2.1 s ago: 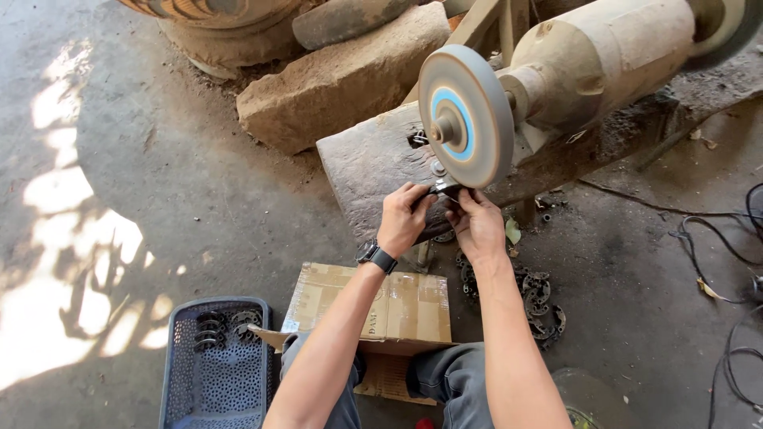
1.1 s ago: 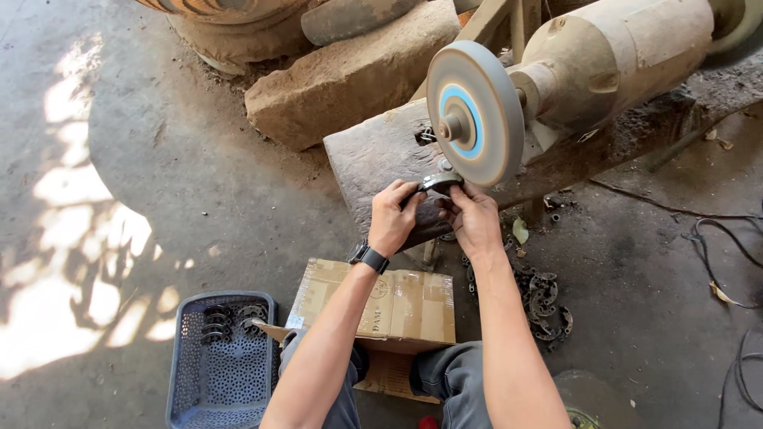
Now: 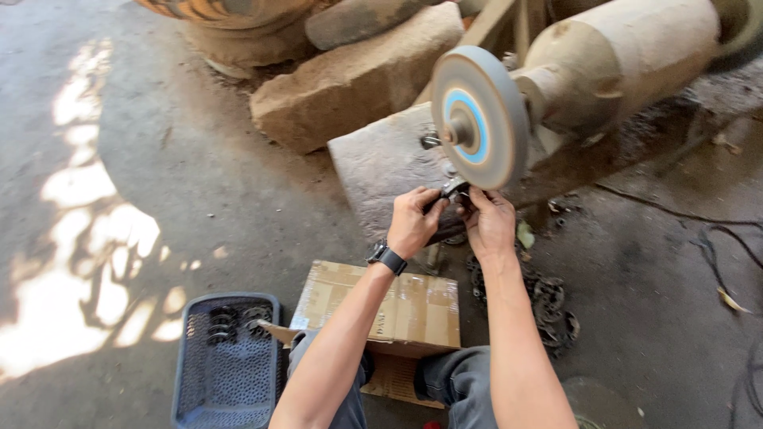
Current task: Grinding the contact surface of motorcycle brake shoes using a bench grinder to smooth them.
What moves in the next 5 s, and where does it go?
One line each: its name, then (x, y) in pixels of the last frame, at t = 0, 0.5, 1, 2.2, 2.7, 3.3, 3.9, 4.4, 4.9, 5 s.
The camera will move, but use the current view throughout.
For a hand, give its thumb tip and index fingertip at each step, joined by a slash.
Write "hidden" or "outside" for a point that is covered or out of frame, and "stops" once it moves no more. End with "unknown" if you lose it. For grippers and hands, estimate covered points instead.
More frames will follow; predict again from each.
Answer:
curved metal brake shoe: (451, 188) (447, 188) (438, 189) (429, 185) (441, 183) (439, 189) (460, 186) (442, 181) (456, 190) (459, 188)
left hand: (445, 201)/(442, 195) (438, 204)/(436, 193) (424, 206)/(424, 196) (414, 201)/(413, 189) (430, 203)/(427, 194) (425, 206)/(422, 195) (453, 193)/(451, 189) (432, 202)/(432, 200) (439, 196)/(448, 183) (438, 196)/(449, 182)
right hand: (477, 185)/(472, 178) (470, 184)/(466, 173) (458, 193)/(454, 187) (446, 185)/(442, 178) (458, 185)/(454, 178) (458, 193)/(451, 187) (485, 190)/(478, 189) (458, 180)/(453, 176) (476, 189)/(468, 187) (478, 188)/(469, 186)

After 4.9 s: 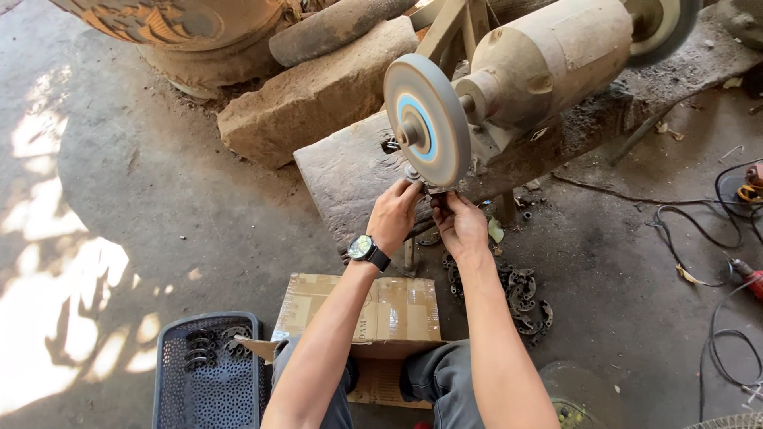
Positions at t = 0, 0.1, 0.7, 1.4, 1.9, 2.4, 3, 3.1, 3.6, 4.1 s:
curved metal brake shoe: (432, 191) (434, 189) (410, 192) (187, 323) (216, 352) (216, 357) hidden hidden hidden hidden
left hand: (414, 197)/(421, 184) (414, 197)/(423, 183) (392, 209)/(393, 200) (202, 341)/(201, 333) (228, 350)/(224, 353) (228, 354)/(221, 360) (335, 279)/(337, 268) (406, 295)/(404, 278) (520, 294)/(516, 280) (502, 292)/(497, 278)
right hand: (451, 190)/(444, 188) (453, 188)/(445, 187) (422, 189)/(416, 187) (311, 269)/(306, 267) (204, 354)/(201, 343) (214, 351)/(213, 342) (390, 270)/(392, 261) (464, 256)/(466, 251) (511, 317)/(519, 314) (496, 316)/(496, 320)

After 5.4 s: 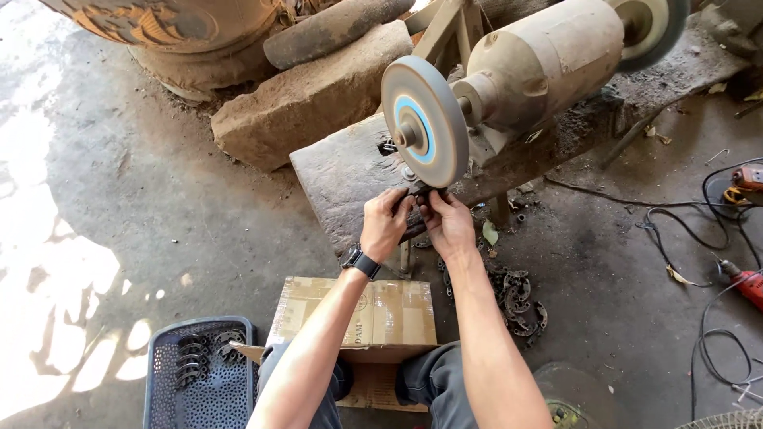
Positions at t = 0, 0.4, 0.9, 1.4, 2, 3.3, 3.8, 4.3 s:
left hand: (411, 198)/(407, 190) (410, 192)/(408, 184) (411, 191)/(409, 182) (407, 195)/(404, 185) (421, 192)/(418, 182) (416, 194)/(412, 186) (407, 199)/(402, 192) (398, 209)/(393, 203)
right hand: (435, 191)/(431, 186) (434, 187)/(430, 182) (434, 184)/(430, 177) (430, 184)/(428, 175) (445, 185)/(442, 179) (442, 178)/(438, 171) (431, 183)/(426, 176) (423, 193)/(420, 188)

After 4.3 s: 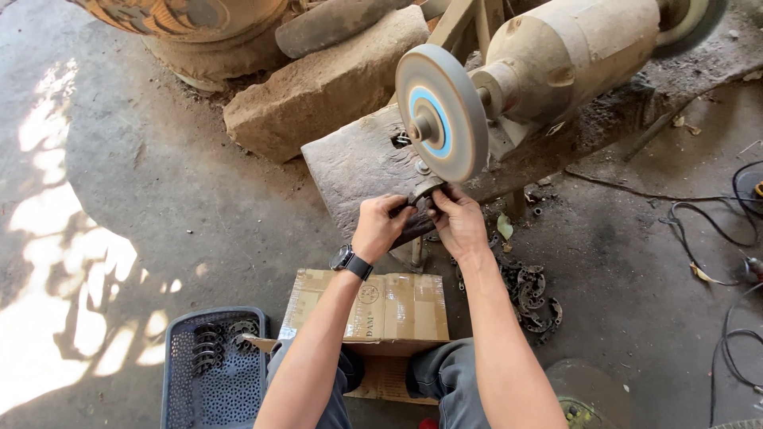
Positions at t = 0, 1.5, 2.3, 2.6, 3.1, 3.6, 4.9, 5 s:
left hand: (412, 208)/(406, 201) (413, 204)/(410, 194) (412, 208)/(411, 202) (415, 206)/(411, 197) (410, 205)/(407, 198) (408, 203)/(405, 191) (433, 190)/(430, 184) (424, 192)/(422, 184)
right hand: (438, 190)/(435, 186) (437, 182)/(432, 173) (437, 188)/(434, 178) (440, 188)/(436, 181) (437, 189)/(433, 180) (440, 191)/(434, 180) (464, 185)/(458, 178) (455, 188)/(449, 183)

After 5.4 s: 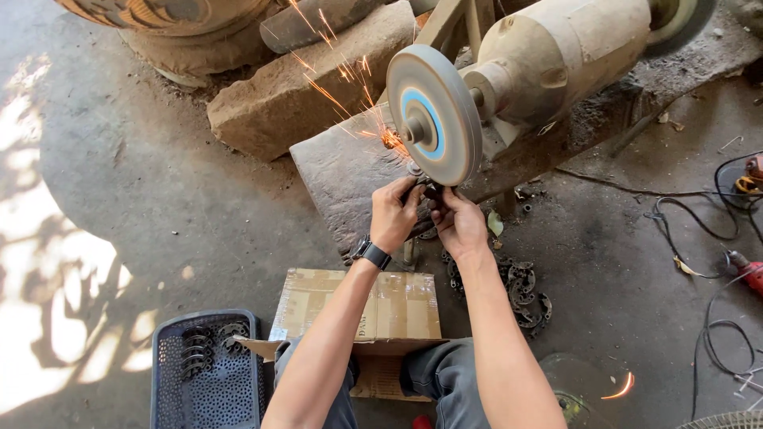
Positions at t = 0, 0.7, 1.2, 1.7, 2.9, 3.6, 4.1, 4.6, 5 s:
left hand: (421, 188)/(418, 184) (424, 185)/(420, 180) (416, 193)/(415, 184) (416, 193)/(411, 183) (406, 195)/(404, 189) (402, 197)/(399, 187) (400, 198)/(399, 188) (424, 184)/(424, 184) (417, 196)/(418, 198)
right hand: (448, 187)/(440, 182) (452, 187)/(445, 181) (447, 188)/(442, 180) (446, 182)/(441, 177) (433, 177)/(428, 169) (431, 182)/(426, 177) (430, 183)/(425, 174) (459, 187)/(448, 186) (447, 179)/(440, 177)

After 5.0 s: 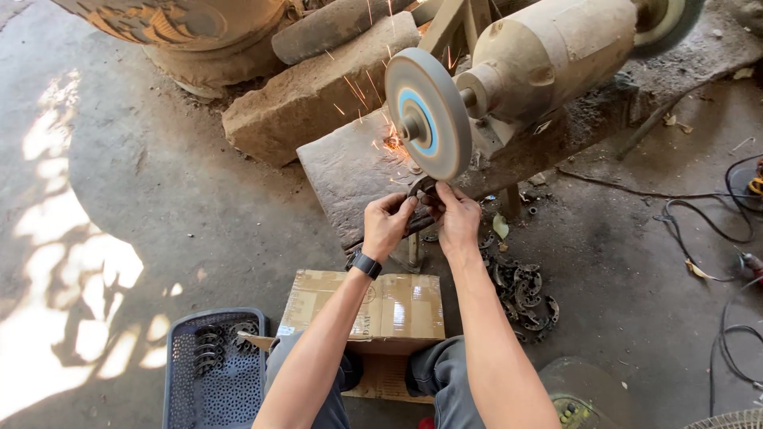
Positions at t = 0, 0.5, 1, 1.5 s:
curved metal brake shoe: (422, 185) (427, 188) (415, 186) (378, 319)
left hand: (413, 199)/(415, 202) (411, 194)/(415, 181) (399, 207)/(398, 196) (382, 363)/(375, 349)
right hand: (443, 183)/(436, 182) (447, 188)/(440, 185) (429, 183)/(419, 182) (393, 301)/(382, 301)

